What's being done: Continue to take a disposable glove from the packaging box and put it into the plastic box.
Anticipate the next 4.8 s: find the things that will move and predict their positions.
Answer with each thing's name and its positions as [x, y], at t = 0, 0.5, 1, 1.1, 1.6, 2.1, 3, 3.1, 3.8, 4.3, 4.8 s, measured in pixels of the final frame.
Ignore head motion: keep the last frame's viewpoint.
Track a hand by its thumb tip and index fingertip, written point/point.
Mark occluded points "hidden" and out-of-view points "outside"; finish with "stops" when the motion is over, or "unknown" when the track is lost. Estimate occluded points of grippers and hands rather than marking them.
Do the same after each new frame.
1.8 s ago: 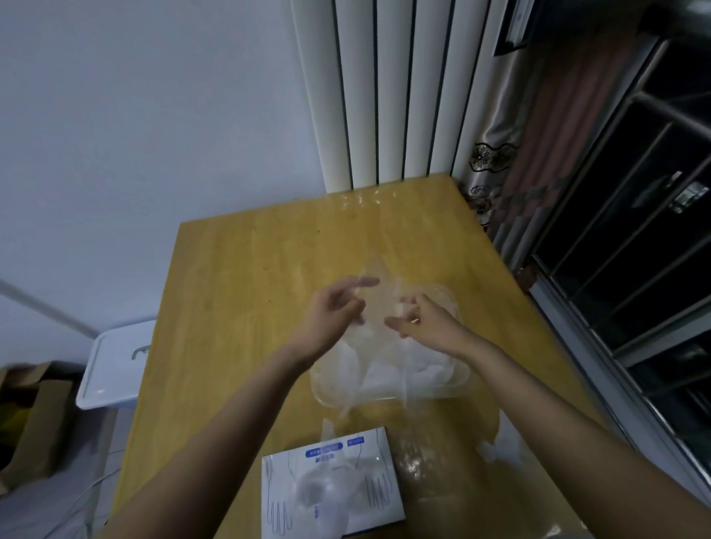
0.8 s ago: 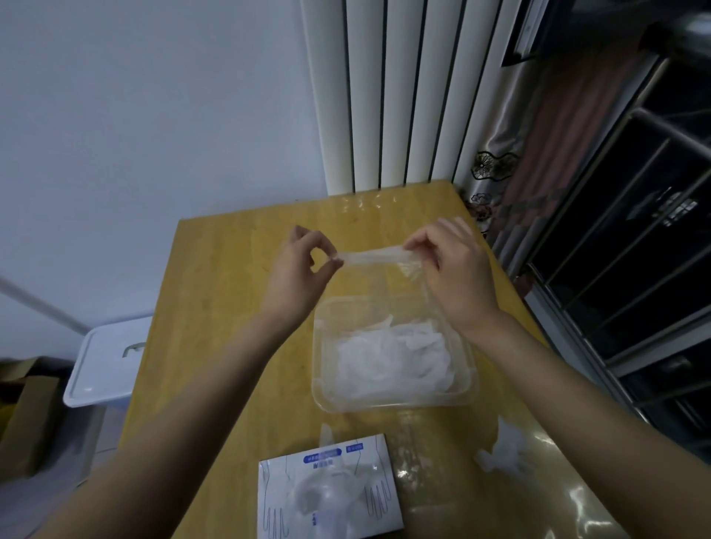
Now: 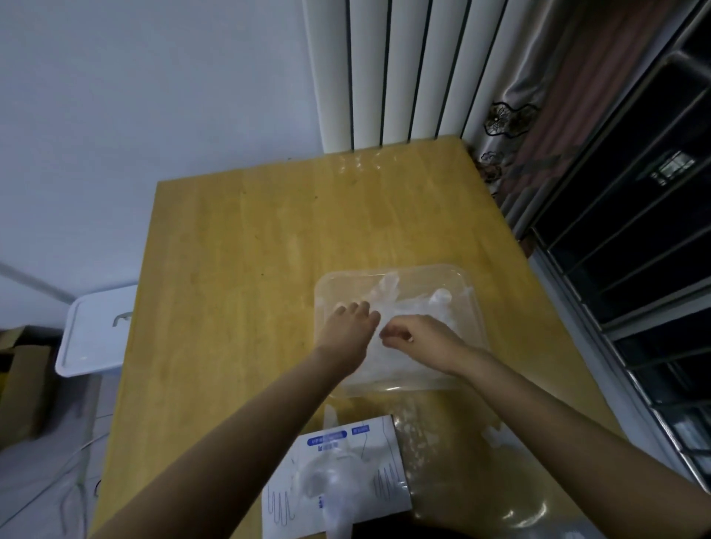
white and blue glove packaging box: [337, 480] [337, 480] [337, 480] [337, 480] [337, 486] [356, 486] [335, 486] [335, 486] [335, 486] [401, 438] [380, 452]
clear disposable glove: [337, 480] [337, 480] [337, 480] [337, 480] [341, 485] [360, 480] [360, 408] [352, 396] [372, 379] [395, 388] [405, 342]
left hand: [359, 323]/[375, 310] [358, 353]/[374, 316] [331, 355]/[349, 337] [312, 389]/[329, 374] [326, 489]/[333, 467] [327, 467]/[339, 434] [335, 447]/[328, 403] [348, 434]/[340, 400] [325, 395]/[343, 372] [380, 454]/[389, 412] [365, 449]/[362, 425]
right hand: [382, 340]/[377, 333] [414, 351]/[392, 315] [365, 370]/[360, 362] [352, 414]/[353, 404] [346, 464]/[348, 466] [352, 451]/[357, 459] [379, 370]/[379, 365] [351, 410]/[369, 358] [396, 384]/[385, 370] [409, 377]/[399, 365] [433, 322]/[416, 303]

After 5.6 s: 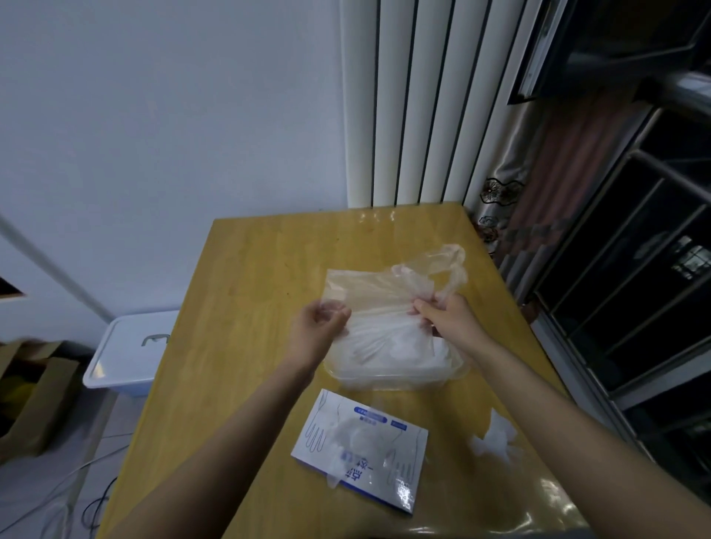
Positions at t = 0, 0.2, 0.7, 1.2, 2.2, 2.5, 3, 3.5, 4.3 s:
white and blue glove packaging box: [361, 449] [361, 449] [361, 449] [361, 449] [361, 449] [361, 449] [366, 449] [370, 435] [379, 441]
clear disposable glove: [383, 306] [386, 304] [388, 321] [389, 331] [389, 345] stops
clear disposable glove: [358, 447] [358, 447] [358, 447] [358, 447] [358, 447] [358, 447] [358, 447] [358, 447] [370, 429]
left hand: [347, 309]/[345, 309] [342, 299]/[342, 307] [349, 301]/[347, 303] [353, 321]/[357, 296] [365, 362]/[377, 342] [365, 339]/[380, 315] [336, 425]/[344, 398] [344, 446]/[348, 413] [355, 470]/[356, 407]
right hand: [415, 299]/[407, 299] [425, 289]/[418, 300] [414, 328]/[422, 322] [420, 308]/[415, 298] [413, 344]/[406, 336] [382, 326]/[376, 314] [365, 449]/[363, 404] [396, 426]/[364, 418] [377, 404]/[372, 415]

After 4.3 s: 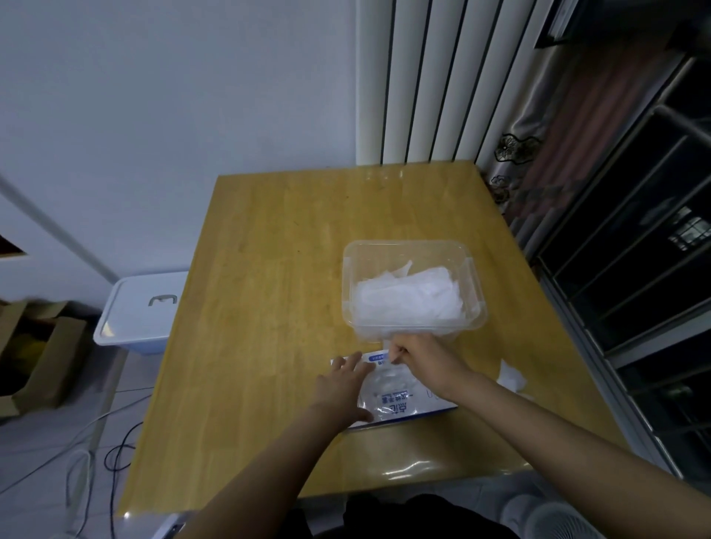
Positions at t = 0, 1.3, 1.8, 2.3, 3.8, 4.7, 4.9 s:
clear disposable glove: [389, 376] [392, 371] [417, 347] [422, 315] [421, 282] [409, 298] [411, 299]
left hand: [372, 413]/[372, 357] [373, 412]/[371, 357] [372, 412]/[369, 356] [374, 412]/[373, 355] [406, 319]/[407, 300] [375, 413]/[397, 374] [376, 414]/[395, 380]
right hand: [395, 353]/[391, 362] [401, 358]/[391, 356] [432, 324]/[433, 329] [463, 257]/[462, 260] [446, 257]/[446, 267] [444, 273]/[441, 275] [445, 277]/[441, 278]

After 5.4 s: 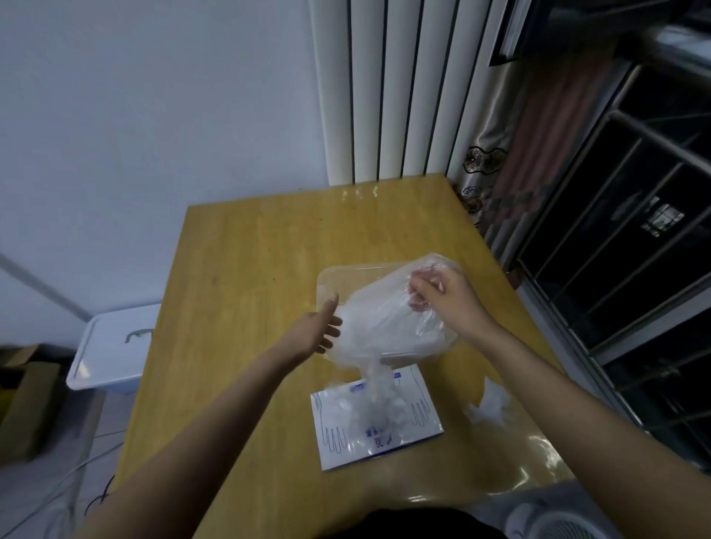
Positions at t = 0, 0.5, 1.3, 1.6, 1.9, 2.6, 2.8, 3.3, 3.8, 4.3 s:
clear disposable glove: [383, 311] [394, 268] [383, 313] [383, 314] [381, 326] [383, 313] [383, 313] [383, 313] hidden hidden
clear disposable glove: [373, 402] [373, 402] [373, 402] [373, 402] [373, 402] [373, 402] [373, 394] [375, 381] [372, 349] [379, 321]
left hand: [334, 294]/[344, 326] [367, 261]/[357, 236] [345, 299]/[349, 265] [363, 307]/[377, 302] [359, 352]/[370, 328] [366, 332]/[369, 330] [369, 365]/[375, 349] [365, 410]/[370, 391] [341, 329]/[345, 305] [347, 291]/[354, 295]
right hand: [412, 279]/[408, 280] [421, 246]/[417, 237] [402, 304]/[417, 318] [392, 308]/[385, 301] [404, 331]/[388, 312] [355, 366]/[364, 346] [367, 363]/[365, 362] [392, 321]/[392, 333] [393, 288]/[392, 302] [411, 264]/[411, 277]

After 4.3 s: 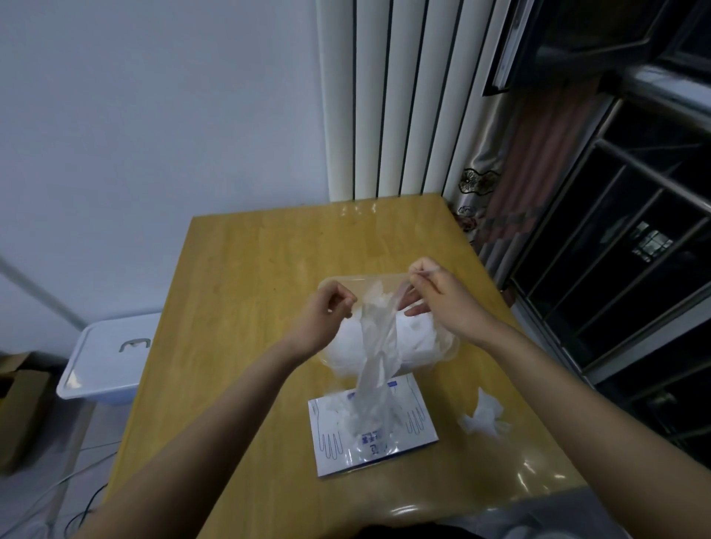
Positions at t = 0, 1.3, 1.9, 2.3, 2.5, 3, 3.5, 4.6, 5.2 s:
clear disposable glove: [378, 328] [385, 309] [374, 322] [379, 329] [374, 330] [379, 332] [385, 317] hidden hidden
clear disposable glove: hidden [370, 405] [370, 405] [370, 405] [370, 405] [370, 405] [370, 396] [379, 360] [381, 360]
left hand: [349, 298]/[354, 302] [350, 303]/[354, 306] [334, 308]/[339, 281] [350, 339]/[357, 332] [356, 350]/[362, 343] [354, 350]/[358, 346] [355, 355]/[373, 346] [343, 429]/[341, 388] [370, 356]/[370, 329]
right hand: [410, 274]/[409, 285] [407, 294]/[413, 313] [403, 311]/[406, 324] [406, 320]/[411, 307] [393, 319]/[375, 308] [397, 334]/[386, 329] [370, 362]/[377, 366] [403, 306]/[402, 323] [394, 295]/[388, 315]

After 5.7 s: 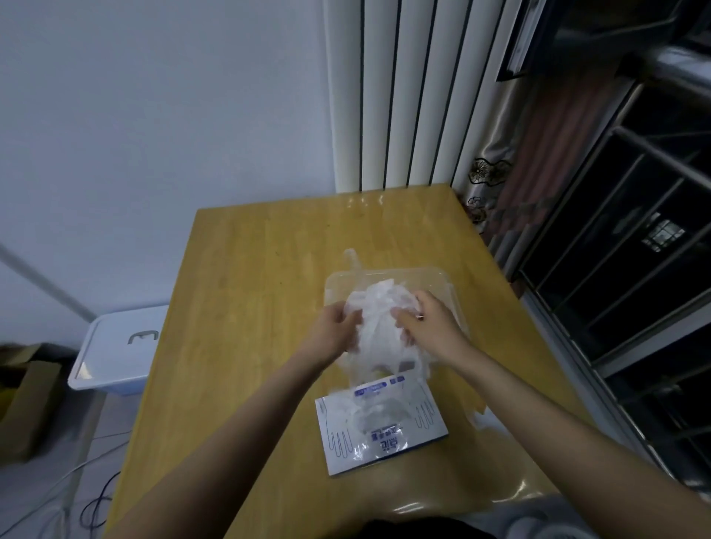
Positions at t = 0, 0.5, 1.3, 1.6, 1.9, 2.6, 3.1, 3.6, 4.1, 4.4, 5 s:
clear disposable glove: [380, 322] [396, 304] [381, 314] [386, 329] [388, 334] [391, 323] stops
clear disposable glove: [378, 416] [378, 416] [378, 416] [378, 416] [378, 416] [378, 416] [378, 416] [365, 401] [387, 391] [387, 396] [392, 392]
left hand: [358, 307]/[363, 324] [378, 295]/[378, 303] [350, 304]/[355, 275] [370, 327]/[387, 303] [361, 346]/[377, 321] [366, 379]/[378, 377] [351, 385]/[350, 387] [367, 424]/[361, 387] [368, 431]/[365, 386] stops
right hand: [391, 309]/[396, 301] [445, 280]/[434, 287] [401, 299]/[393, 292] [401, 334]/[382, 308] [411, 341]/[395, 318] [388, 399]/[381, 376] [381, 402]/[369, 377] [361, 383]/[360, 393] [403, 361]/[402, 372] [378, 390]/[380, 378] [408, 355]/[403, 365]

